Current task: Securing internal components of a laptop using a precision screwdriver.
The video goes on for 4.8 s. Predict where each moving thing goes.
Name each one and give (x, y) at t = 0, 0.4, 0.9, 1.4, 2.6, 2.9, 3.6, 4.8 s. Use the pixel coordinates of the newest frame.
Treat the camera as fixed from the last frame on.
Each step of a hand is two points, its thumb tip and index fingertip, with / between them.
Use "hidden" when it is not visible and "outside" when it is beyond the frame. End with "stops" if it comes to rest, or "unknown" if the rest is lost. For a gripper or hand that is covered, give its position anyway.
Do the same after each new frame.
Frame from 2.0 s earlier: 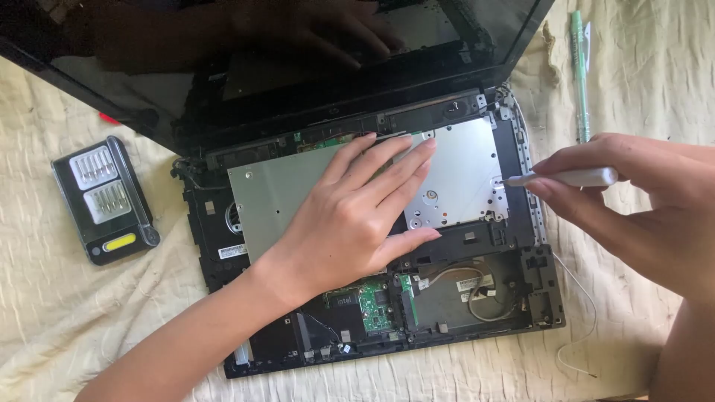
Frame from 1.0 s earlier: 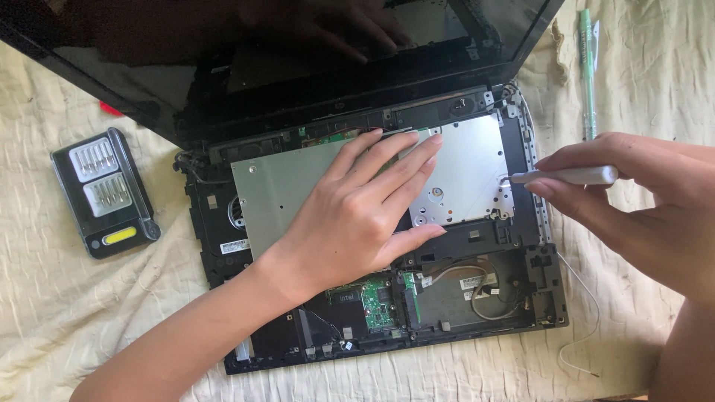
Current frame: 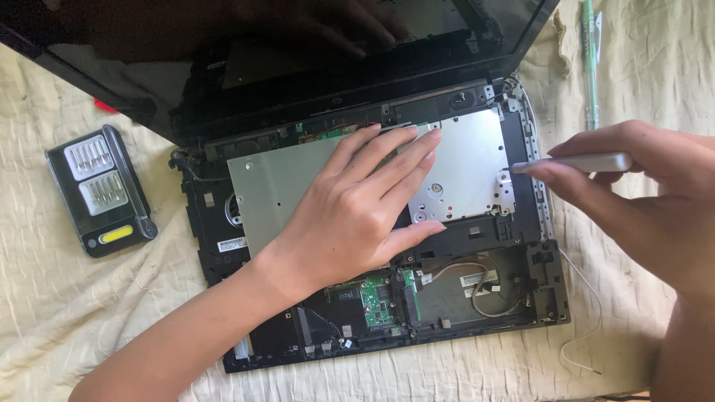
silver precision screwdriver: (572, 164) (575, 171) (571, 171) (573, 174) (567, 185) (558, 178) (542, 188) (566, 174)
left hand: (443, 224)/(430, 160) (443, 223)/(430, 157) (444, 224)/(431, 161) (444, 223)/(431, 160) (444, 222)/(430, 160) (444, 225)/(429, 161) (444, 226)/(432, 161) (438, 230)/(450, 160)
right hand: (531, 176)/(555, 151) (537, 179)/(555, 158) (533, 177)/(550, 158) (537, 182)/(552, 160) (535, 173)/(556, 146) (523, 184)/(540, 131) (544, 175)/(526, 134) (528, 170)/(542, 124)

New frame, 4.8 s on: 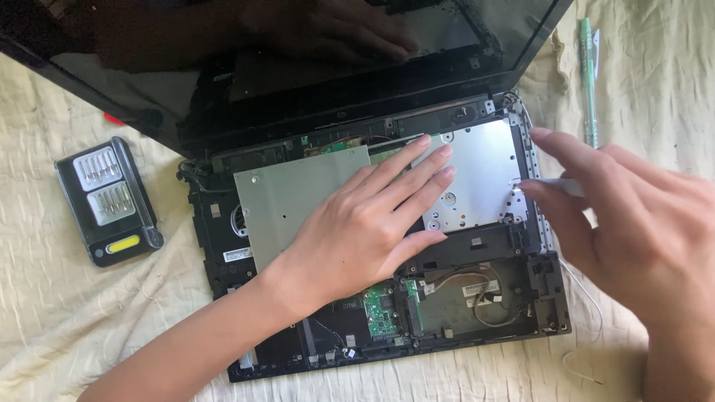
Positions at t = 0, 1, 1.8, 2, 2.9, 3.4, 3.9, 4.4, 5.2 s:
left hand: (440, 239)/(452, 171) (441, 236)/(451, 171) (439, 240)/(445, 170) (437, 238)/(441, 170) (436, 240)/(437, 174) (436, 240)/(439, 171) stops
right hand: (529, 181)/(541, 137) (560, 176)/(535, 146) (527, 194)/(560, 170) (532, 197)/(575, 180) (567, 162)/(560, 140) (571, 176)/(555, 117) (522, 174)/(542, 175) (565, 165)/(584, 109) (549, 176)/(550, 130)

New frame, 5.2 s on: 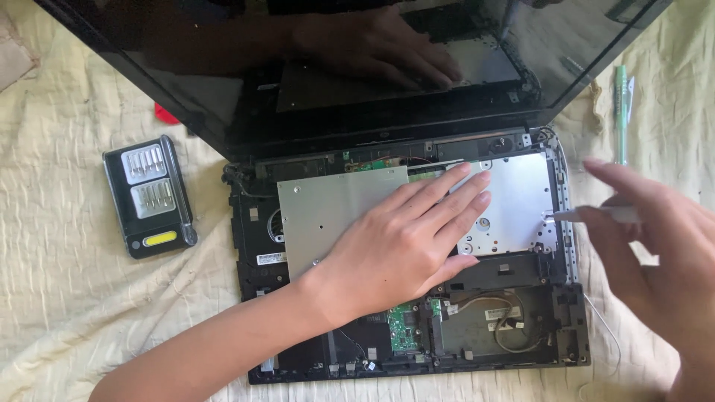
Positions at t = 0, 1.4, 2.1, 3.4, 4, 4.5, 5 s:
silver precision screwdriver: (603, 214) (524, 125) (529, 122) (602, 225) (600, 221) (588, 217) (600, 220)
right hand: (588, 210)/(592, 167) (536, 178)/(520, 131) (567, 131)/(558, 118) (610, 231)/(632, 219) (608, 228)/(628, 209) (597, 210)/(642, 221) (626, 208)/(614, 202)

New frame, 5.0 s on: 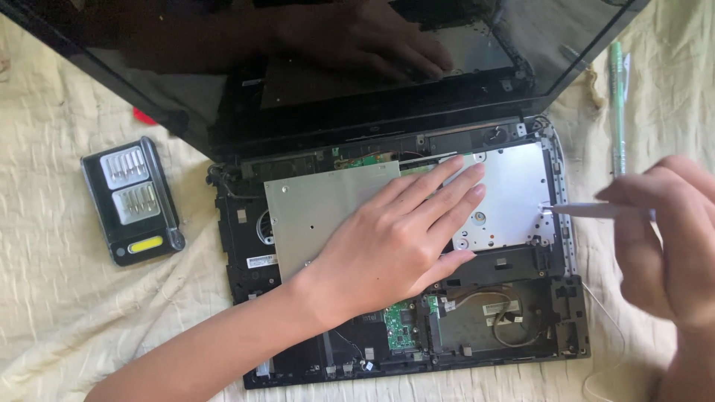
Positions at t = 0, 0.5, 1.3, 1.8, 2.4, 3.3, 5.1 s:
silver precision screwdriver: (599, 211) (589, 226) (593, 245) (600, 253) (591, 242) (597, 227) (556, 216)
left hand: (470, 253)/(482, 187) (471, 254)/(482, 190) (479, 248)/(484, 186) (480, 246)/(487, 186) (480, 244)/(484, 187) (509, 261)/(502, 197) (556, 238)/(558, 237)
right hand: (625, 198)/(613, 192) (613, 244)/(601, 202) (632, 261)/(618, 232) (623, 275)/(629, 244) (575, 262)/(644, 270) (636, 173)/(651, 239) unknown

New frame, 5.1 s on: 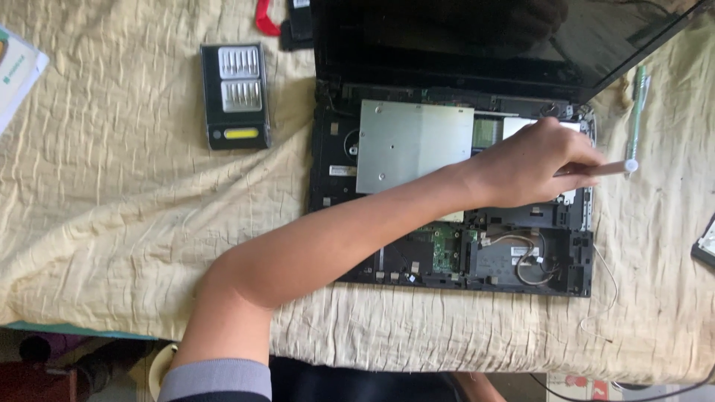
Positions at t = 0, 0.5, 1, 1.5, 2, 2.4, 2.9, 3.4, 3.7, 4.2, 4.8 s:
silver precision screwdriver: (598, 171) (602, 176) (607, 170) (610, 170) (621, 165) (633, 161) (604, 164) (621, 170) (624, 168) (623, 168) (633, 168)
left hand: (594, 188)/(596, 188) (595, 196)/(610, 185) (600, 186)/(601, 186) (604, 180)/(611, 177) (613, 175)/(633, 163) (610, 169)/(610, 168) (615, 182)/(621, 168) (594, 178)/(618, 171) (553, 171)/(624, 164) (552, 170)/(622, 164) (596, 174)/(623, 172)

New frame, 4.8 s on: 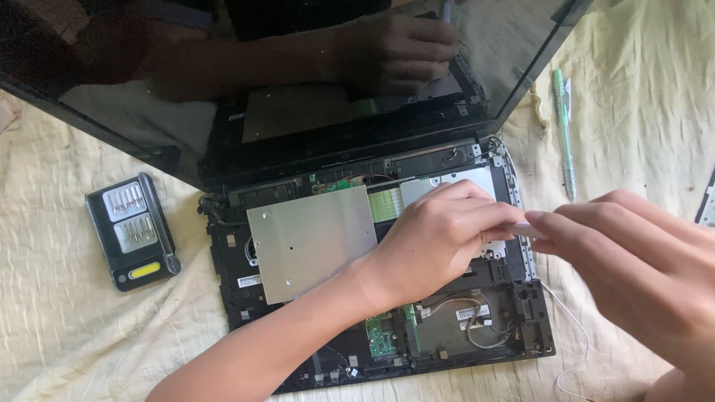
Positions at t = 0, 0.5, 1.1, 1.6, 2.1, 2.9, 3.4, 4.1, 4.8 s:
silver precision screwdriver: (523, 229) (518, 228) (522, 226) (518, 228) (527, 225) (506, 222) (507, 228) stops
left hand: (499, 229)/(522, 227) (515, 237)/(529, 219) (523, 240)/(522, 220) (527, 237)/(523, 223) (527, 238)/(529, 222) (513, 237)/(514, 229) (510, 243)/(516, 229) (503, 233)/(512, 230) (529, 244)/(527, 229)
right hand: (530, 239)/(533, 218) (530, 230)/(541, 234) (573, 226)/(573, 253) (544, 228)/(572, 243) (562, 229)/(553, 215) outside outside (520, 243)/(523, 214) (534, 222)/(545, 224)

